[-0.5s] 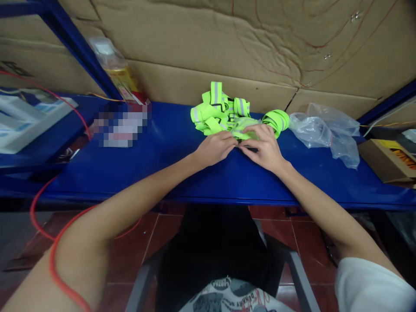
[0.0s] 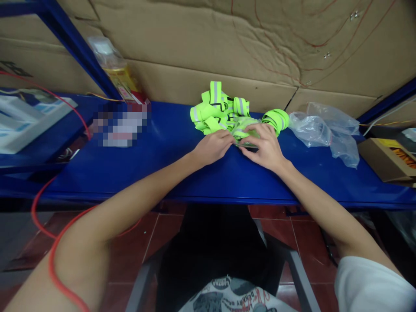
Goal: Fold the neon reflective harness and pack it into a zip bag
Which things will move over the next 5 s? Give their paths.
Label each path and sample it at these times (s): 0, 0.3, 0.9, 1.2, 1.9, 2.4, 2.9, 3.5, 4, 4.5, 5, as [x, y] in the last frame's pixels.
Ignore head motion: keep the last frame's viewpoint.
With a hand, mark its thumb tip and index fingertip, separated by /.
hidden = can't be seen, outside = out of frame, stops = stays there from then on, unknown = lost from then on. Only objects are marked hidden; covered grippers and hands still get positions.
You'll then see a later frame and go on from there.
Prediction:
clear zip bag with folded neon harness: [246, 133] [245, 132] [245, 131] [245, 132] [246, 132] [247, 133] [246, 132] [246, 118] [247, 130] stops
left hand: [231, 143]/[234, 145] [230, 143]/[234, 145] [231, 142]/[234, 144] [231, 143]/[233, 145] [236, 145]/[236, 145] [237, 145]/[236, 146] [237, 144]/[239, 144] [221, 117]/[218, 126] [228, 120]/[215, 136] [228, 121]/[215, 139] [226, 121]/[214, 141]
right hand: [241, 146]/[240, 146] [241, 145]/[240, 147] [240, 146]/[238, 147] [240, 148]/[238, 148] [243, 146]/[242, 148] [243, 146]/[241, 149] [244, 150]/[240, 133] [254, 132]/[256, 114] [258, 128]/[256, 123] stops

